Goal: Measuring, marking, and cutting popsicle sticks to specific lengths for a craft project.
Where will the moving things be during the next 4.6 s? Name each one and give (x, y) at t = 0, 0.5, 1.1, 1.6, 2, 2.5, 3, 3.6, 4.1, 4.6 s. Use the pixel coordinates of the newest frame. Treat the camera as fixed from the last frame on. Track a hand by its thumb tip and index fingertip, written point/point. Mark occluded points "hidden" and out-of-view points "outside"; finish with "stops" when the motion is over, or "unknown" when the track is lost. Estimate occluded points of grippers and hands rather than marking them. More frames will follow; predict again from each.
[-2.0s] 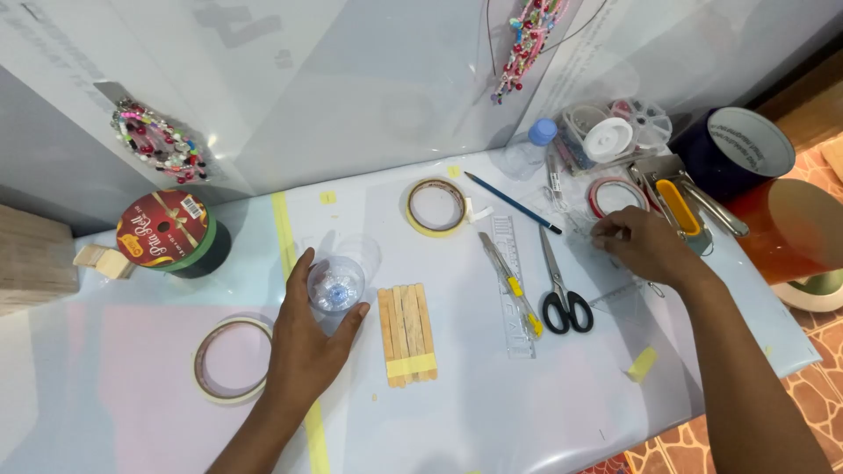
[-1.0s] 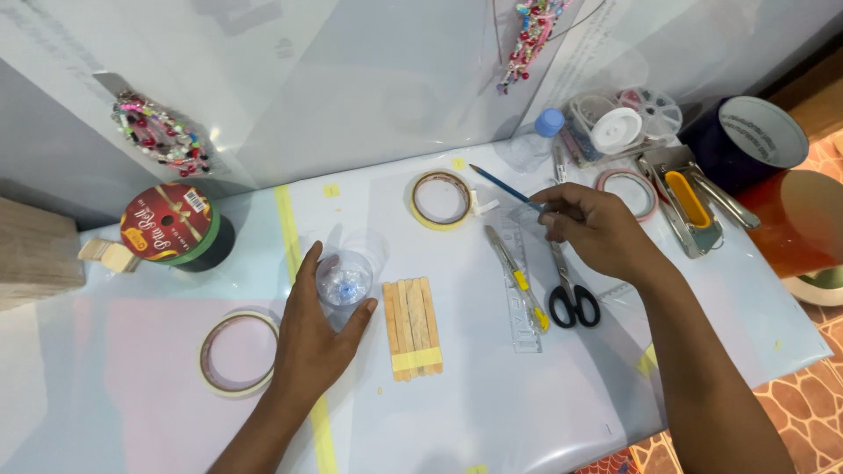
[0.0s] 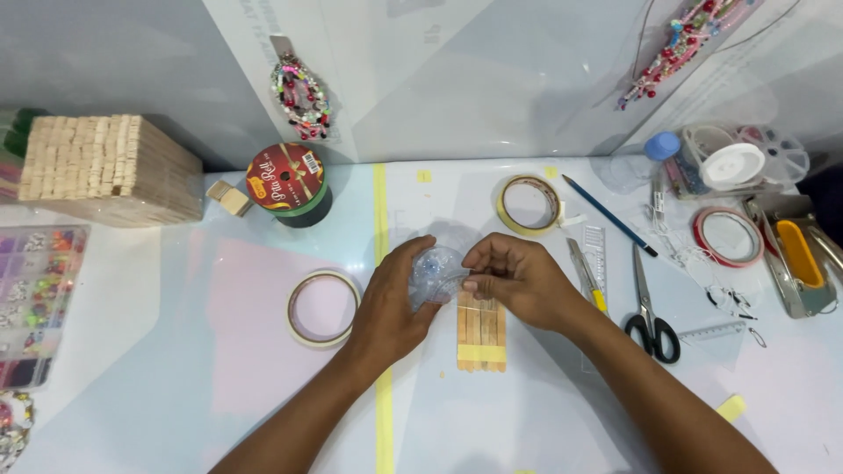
clear plastic protractor: (460, 291) (452, 288) (446, 282) (446, 286) (446, 287) (447, 284) (447, 287) (448, 285) (477, 260) (470, 260)
right hand: (467, 286)/(465, 268) (466, 286)/(469, 269) (460, 288)/(468, 262) (461, 295)/(466, 263) (461, 293)/(465, 264) (461, 289)/(465, 258) (460, 292)/(463, 259) (460, 289)/(465, 259) (496, 253)/(494, 236) (487, 267)/(484, 249)

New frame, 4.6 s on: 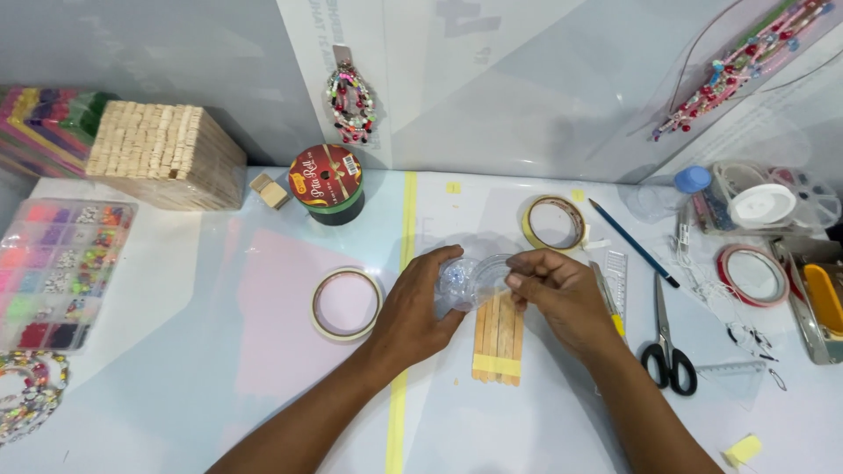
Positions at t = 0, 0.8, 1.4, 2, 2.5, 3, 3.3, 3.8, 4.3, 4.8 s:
clear plastic protractor: (495, 273) (486, 271) (476, 279) stops
right hand: (512, 281)/(510, 263) (512, 269)/(505, 265) (503, 276)/(497, 275) stops

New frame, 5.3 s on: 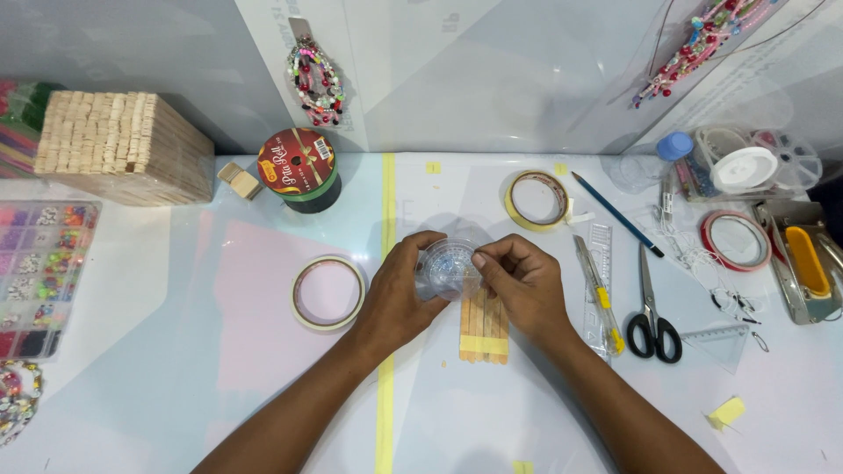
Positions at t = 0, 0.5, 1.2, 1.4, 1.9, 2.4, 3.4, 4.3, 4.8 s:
clear plastic cup: (444, 269) (443, 268) (442, 268) (443, 268) (444, 268) (444, 268) (445, 256) stops
clear plastic protractor: (452, 258) (452, 258) (452, 258) (452, 258) (455, 258) (457, 257) (692, 246) hidden hidden
yellow utility knife: (599, 294) (599, 294) (599, 294) (599, 294) (599, 294) (599, 294) (599, 294) (657, 267) (695, 229)
left hand: (452, 294)/(438, 238) (451, 295)/(439, 235) (452, 293)/(437, 234) (453, 293)/(438, 234) (454, 293)/(437, 234) (453, 293)/(438, 233) (456, 292)/(425, 218) stops
right hand: (479, 258)/(478, 257) (479, 258)/(479, 257) (480, 258)/(479, 257) (480, 255)/(479, 255) (482, 255)/(479, 254) (484, 254)/(480, 254) (688, 230)/(691, 224) (666, 270)/(648, 273) (705, 234)/(704, 248)

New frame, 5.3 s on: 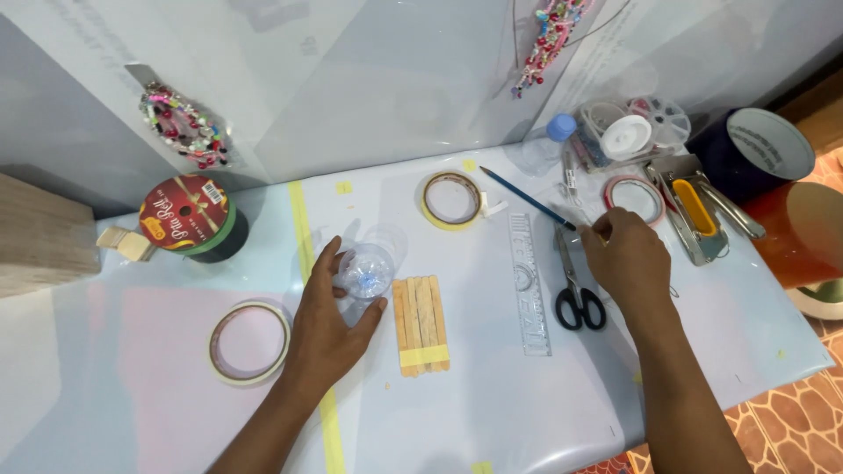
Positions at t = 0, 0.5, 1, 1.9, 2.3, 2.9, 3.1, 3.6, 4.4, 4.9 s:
clear plastic cup: (365, 271) (364, 272) (364, 274) (371, 288) (373, 287) (371, 292) stops
yellow utility knife: (581, 219) (586, 242) stops
clear plastic stencil ruler: (529, 284) (522, 281) (510, 260) (388, 251) (381, 262) (376, 273) stops
left hand: (379, 306)/(332, 244) (379, 307)/(333, 244) (377, 308)/(333, 244) (381, 316)/(358, 260) (381, 314)/(358, 269) stops
right hand: (583, 229)/(598, 230) (521, 291)/(548, 283) (518, 291)/(541, 282) (443, 261)/(437, 243) (420, 275)/(407, 257) (416, 286)/(404, 266) (414, 287)/(404, 269) (419, 288)/(405, 269) stops

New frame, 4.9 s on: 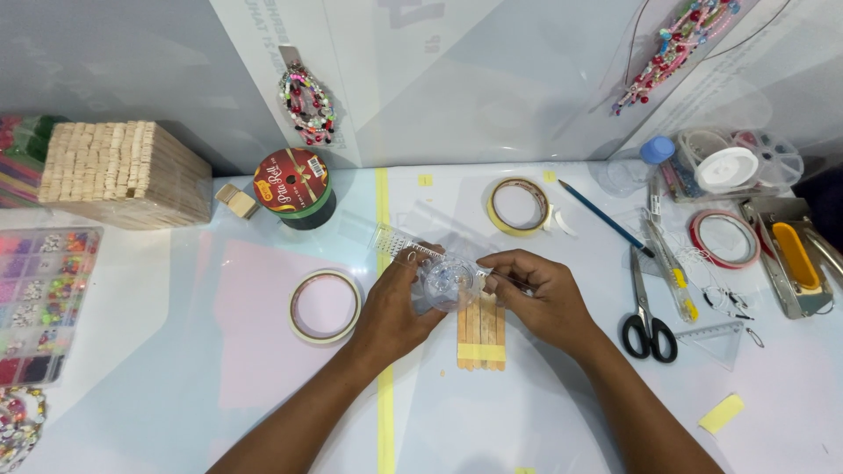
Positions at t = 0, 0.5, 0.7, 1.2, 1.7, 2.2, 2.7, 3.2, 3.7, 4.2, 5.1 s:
clear plastic cup: (445, 283) (435, 279) (429, 272) (433, 270) (435, 272) (436, 273) (418, 261) stops
clear plastic stencil ruler: (450, 267) (460, 279) (478, 285) (485, 289) (496, 288) (493, 289) (528, 315) (533, 316) (534, 318) (534, 318) (501, 291)
left hand: (449, 304)/(433, 261) (447, 298)/(431, 251) (444, 292)/(419, 241) (441, 295)/(418, 245) (439, 296)/(420, 243) (438, 296)/(421, 245) (435, 282)/(399, 233) (435, 281)/(400, 234) (437, 282)/(401, 235) (437, 282)/(403, 236) (432, 283)/(407, 230)
right hand: (493, 284)/(481, 263) (505, 289)/(491, 272) (511, 295)/(496, 280) (527, 293)/(513, 278) (537, 290)/(523, 275) (534, 290)/(521, 274) (564, 307)/(551, 310) (566, 305)/(560, 315) (573, 307)/(564, 307) (546, 336)/(545, 310) (522, 311)/(514, 274)

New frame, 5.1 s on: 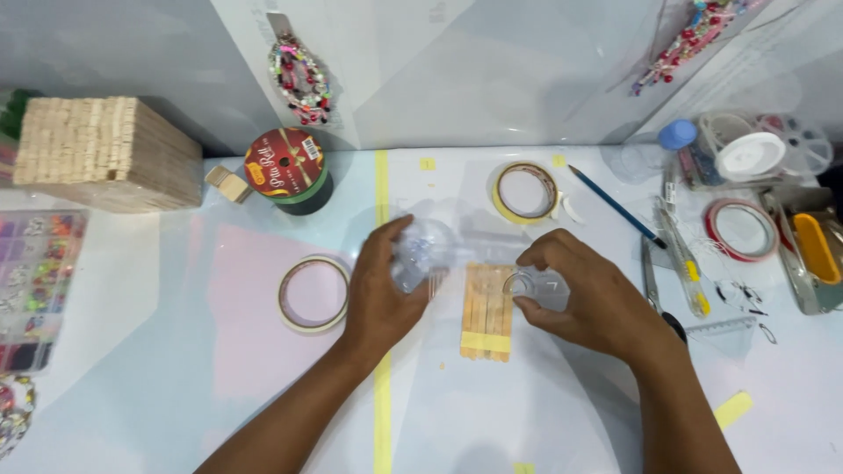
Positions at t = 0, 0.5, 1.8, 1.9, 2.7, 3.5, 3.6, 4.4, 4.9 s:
clear plastic stencil ruler: (507, 284) (538, 318) (539, 269) (549, 258) (534, 316) (557, 293) (560, 284) (575, 309) (535, 355)
taped popsicle stick panel: (487, 312) (487, 312) (487, 312) (487, 312) (492, 309) (497, 309) (496, 314) (472, 321) (455, 321)
left hand: (434, 275)/(409, 219) (430, 271)/(386, 211) (483, 336)/(490, 333) (505, 357)/(506, 349) (480, 328)/(483, 312) (500, 356)/(497, 312) (491, 356)/(495, 316) (464, 357)/(464, 323) (441, 351)/(462, 284)
right hand: (529, 306)/(522, 267) (548, 338)/(545, 305) (560, 301)/(571, 273) (568, 292)/(584, 266) (522, 348)/(542, 310) (556, 322)/(574, 288) (564, 320)/(578, 288) (582, 340)/(592, 313) (550, 375)/(539, 339)

